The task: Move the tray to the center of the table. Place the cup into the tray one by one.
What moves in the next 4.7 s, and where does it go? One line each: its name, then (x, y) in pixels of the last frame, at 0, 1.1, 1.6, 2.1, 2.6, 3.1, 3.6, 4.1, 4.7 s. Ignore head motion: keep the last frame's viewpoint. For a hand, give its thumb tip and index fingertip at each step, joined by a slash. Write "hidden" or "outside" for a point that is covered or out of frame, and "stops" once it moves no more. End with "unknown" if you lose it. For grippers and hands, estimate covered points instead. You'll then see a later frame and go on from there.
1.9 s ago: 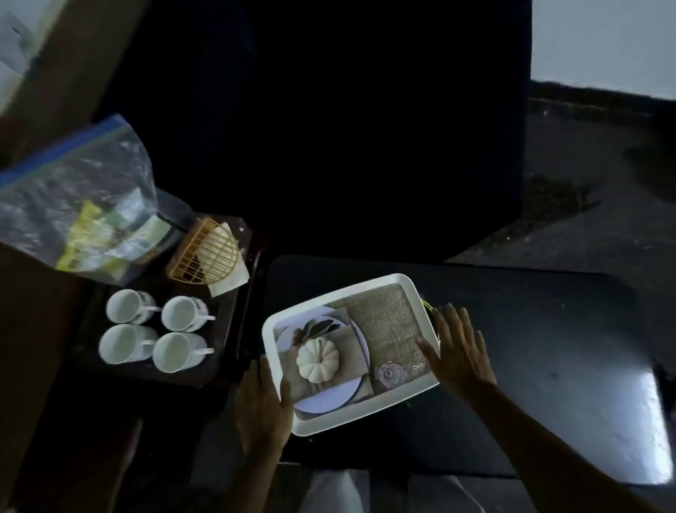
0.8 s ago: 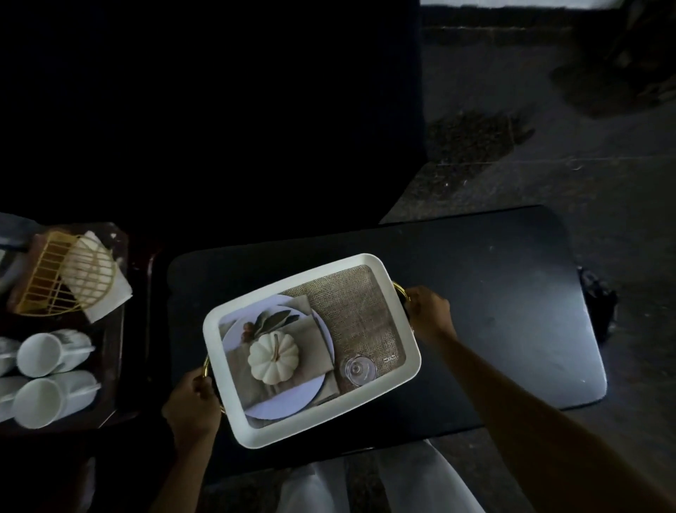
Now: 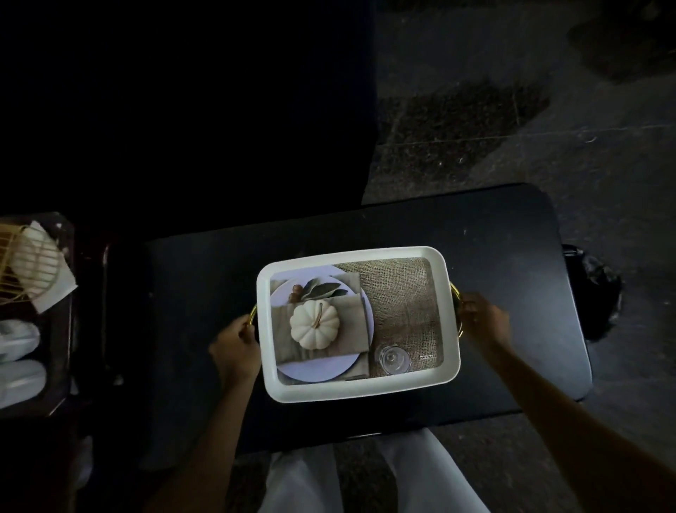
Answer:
white tray with gold handles: (358, 324) (390, 310) stops
white cup: (18, 383) (18, 383) (18, 383) (18, 378) (13, 389) (156, 392) (283, 375) (292, 375) (284, 378)
left hand: (247, 329)/(250, 318) (149, 418)/(144, 401) outside outside outside (107, 406)/(118, 385) (254, 379)/(257, 368) (268, 378)/(270, 369) (181, 370)/(178, 355)
right hand: (468, 312)/(461, 310) (306, 345)/(301, 327) (42, 385)/(41, 369) (31, 386)/(27, 374) (31, 390)/(24, 382) (185, 395)/(171, 384) (307, 383)/(299, 376) (316, 378)/(310, 372) (286, 382)/(282, 362)

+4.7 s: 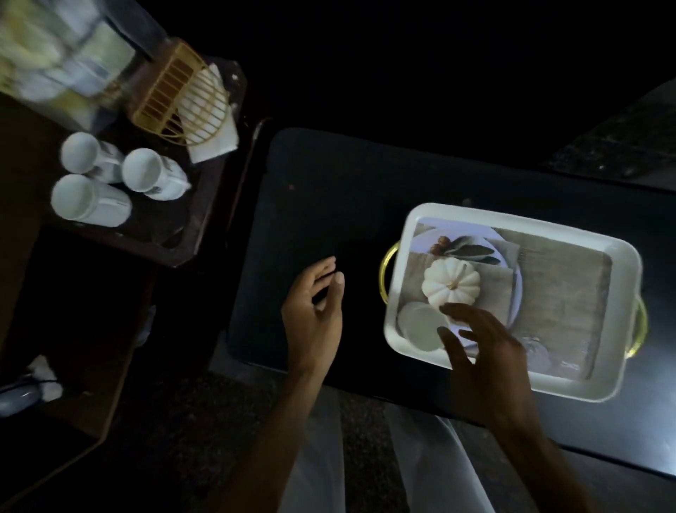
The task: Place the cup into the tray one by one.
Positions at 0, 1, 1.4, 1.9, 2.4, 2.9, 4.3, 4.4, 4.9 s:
white cup: (152, 173) (151, 173) (151, 170) (191, 191) (360, 243) (434, 270) (435, 276) stops
left hand: (337, 273)/(332, 257) (126, 182)/(118, 162) (128, 179)/(120, 161) (152, 189)/(158, 173) (332, 233)/(340, 220) (410, 262)/(413, 252) (307, 278)/(295, 246) (269, 281)/(252, 246) (74, 233)/(50, 204)
right hand: (443, 332)/(446, 309) (176, 192)/(186, 172) (175, 180)/(178, 174) (220, 197)/(218, 193) (382, 263)/(381, 244) (460, 283)/(458, 270) (367, 286)/(385, 241) (318, 282)/(338, 231) (133, 242)/(143, 188)

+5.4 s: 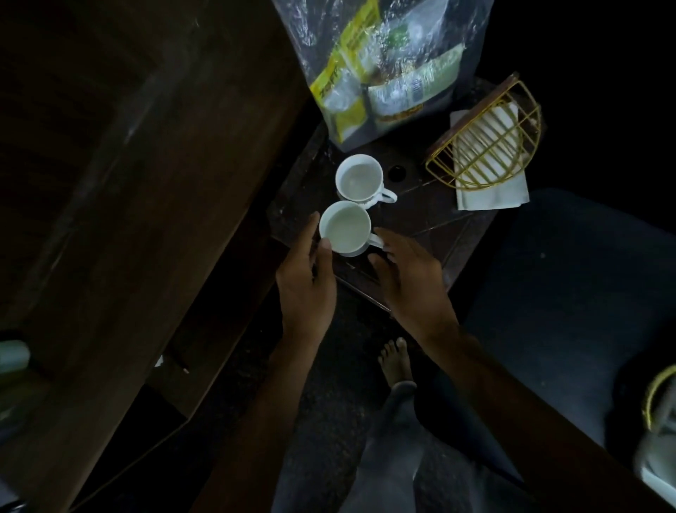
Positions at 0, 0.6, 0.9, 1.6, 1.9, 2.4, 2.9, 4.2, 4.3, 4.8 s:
white cup: (345, 228) (362, 244) (448, 291) outside outside outside outside hidden hidden hidden
left hand: (322, 240)/(312, 213) (340, 256)/(332, 232) (439, 308)/(421, 278) outside outside outside outside (414, 294)/(394, 251) (383, 266)/(361, 226) (345, 192)/(333, 167)
right hand: (377, 254)/(379, 229) (403, 258)/(397, 243) (496, 316)/(491, 298) outside outside outside outside (449, 305)/(477, 251) (424, 283)/(451, 228) (387, 205)/(387, 186)

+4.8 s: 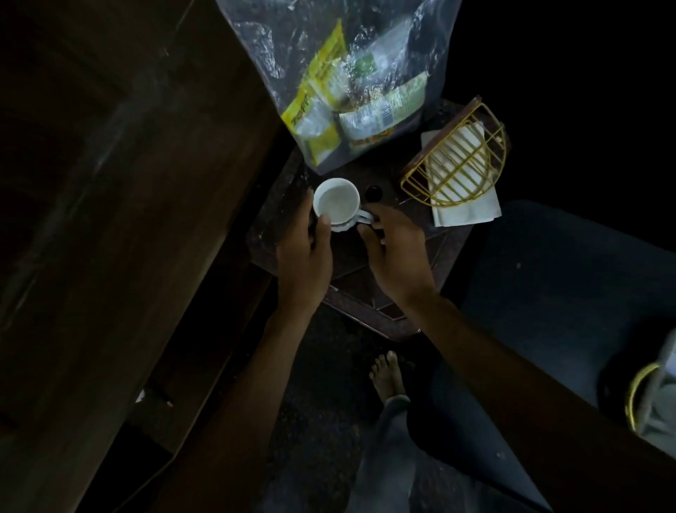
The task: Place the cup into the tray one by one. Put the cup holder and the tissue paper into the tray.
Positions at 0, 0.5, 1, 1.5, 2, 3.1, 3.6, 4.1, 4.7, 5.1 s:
white cup: (337, 203) (356, 219) (461, 277) outside outside outside outside outside stops
gold wire holder with wooden base: (454, 154) (454, 154) (454, 154) (454, 154) (454, 154) (454, 154) (454, 154) (454, 154) (475, 159) (497, 242)
left hand: (323, 216)/(311, 191) (339, 234)/(333, 207) (459, 303)/(454, 271) outside outside outside (576, 332)/(569, 300) (481, 202)/(473, 138) (498, 201)/(466, 129) (545, 285)/(495, 213)
right hand: (366, 226)/(366, 207) (389, 233)/(385, 227) (519, 302)/(509, 291) outside outside outside outside (488, 257)/(537, 206) (542, 205)/(569, 184) (580, 245)/(552, 229)

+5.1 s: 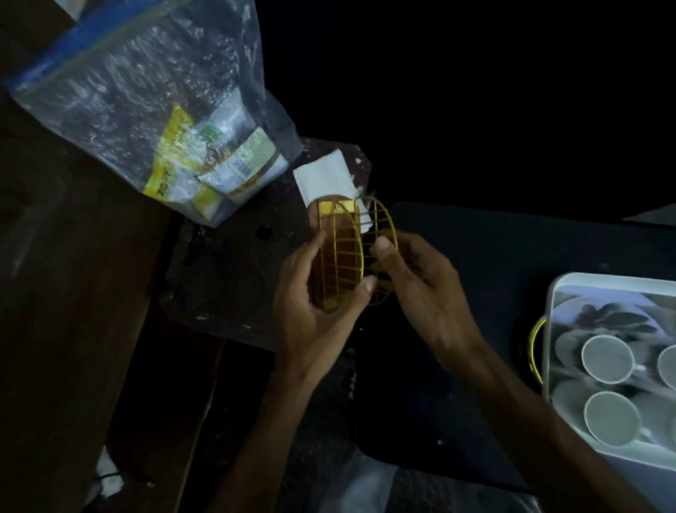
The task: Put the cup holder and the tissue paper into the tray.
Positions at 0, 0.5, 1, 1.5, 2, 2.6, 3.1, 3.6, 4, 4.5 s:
gold wire holder with wooden base: (350, 252) (534, 329) outside outside outside stops
folded white tissue paper: (327, 183) (327, 183) (327, 183) (327, 183) (327, 183) (327, 183) (327, 183) (331, 201) (346, 212) (411, 293)
left hand: (369, 282)/(326, 231) (604, 369)/(551, 313) outside outside outside outside/(662, 316) (408, 298)/(387, 267) (347, 266)/(335, 240) (329, 263)/(319, 245) (402, 284)/(402, 282)
right hand: (384, 243)/(375, 233) (604, 339)/(579, 322) outside outside outside outside (437, 300)/(466, 253) (355, 230)/(373, 217) (373, 234)/(372, 239) (448, 323)/(445, 327)

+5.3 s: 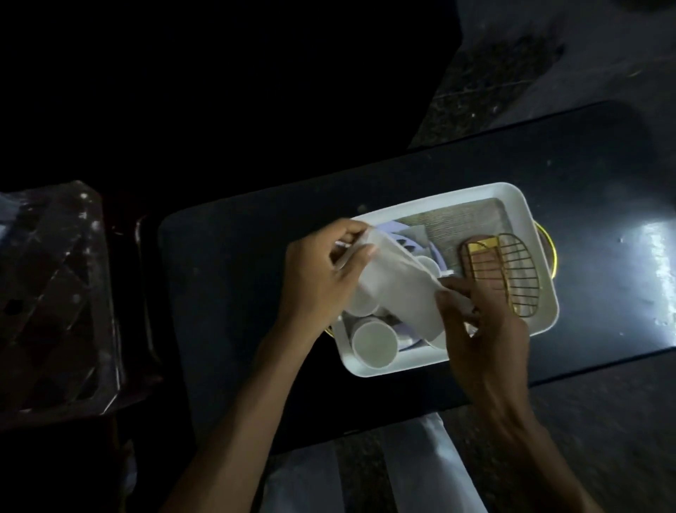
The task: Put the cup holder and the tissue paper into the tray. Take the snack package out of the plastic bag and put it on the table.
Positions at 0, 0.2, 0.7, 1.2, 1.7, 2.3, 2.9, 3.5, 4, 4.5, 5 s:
folded white tissue paper: (402, 282) (488, 262) (500, 275) (496, 258) (496, 258) (496, 258) (496, 258) (496, 258) (496, 258) hidden hidden
clear zip bag of snack packets: (7, 212) (7, 212) (7, 212) (7, 212) (7, 212) (7, 212) outside (387, 418) (386, 490) (571, 455) outside
left hand: (368, 246)/(369, 233) (469, 217)/(470, 208) (494, 234)/(498, 223) (404, 257)/(392, 237) (218, 332)/(187, 289) outside unknown
right hand: (440, 295)/(435, 280) (534, 291)/(538, 275) (523, 310)/(534, 291) (424, 293)/(425, 260) (230, 322)/(264, 260) outside/(37, 278) unknown

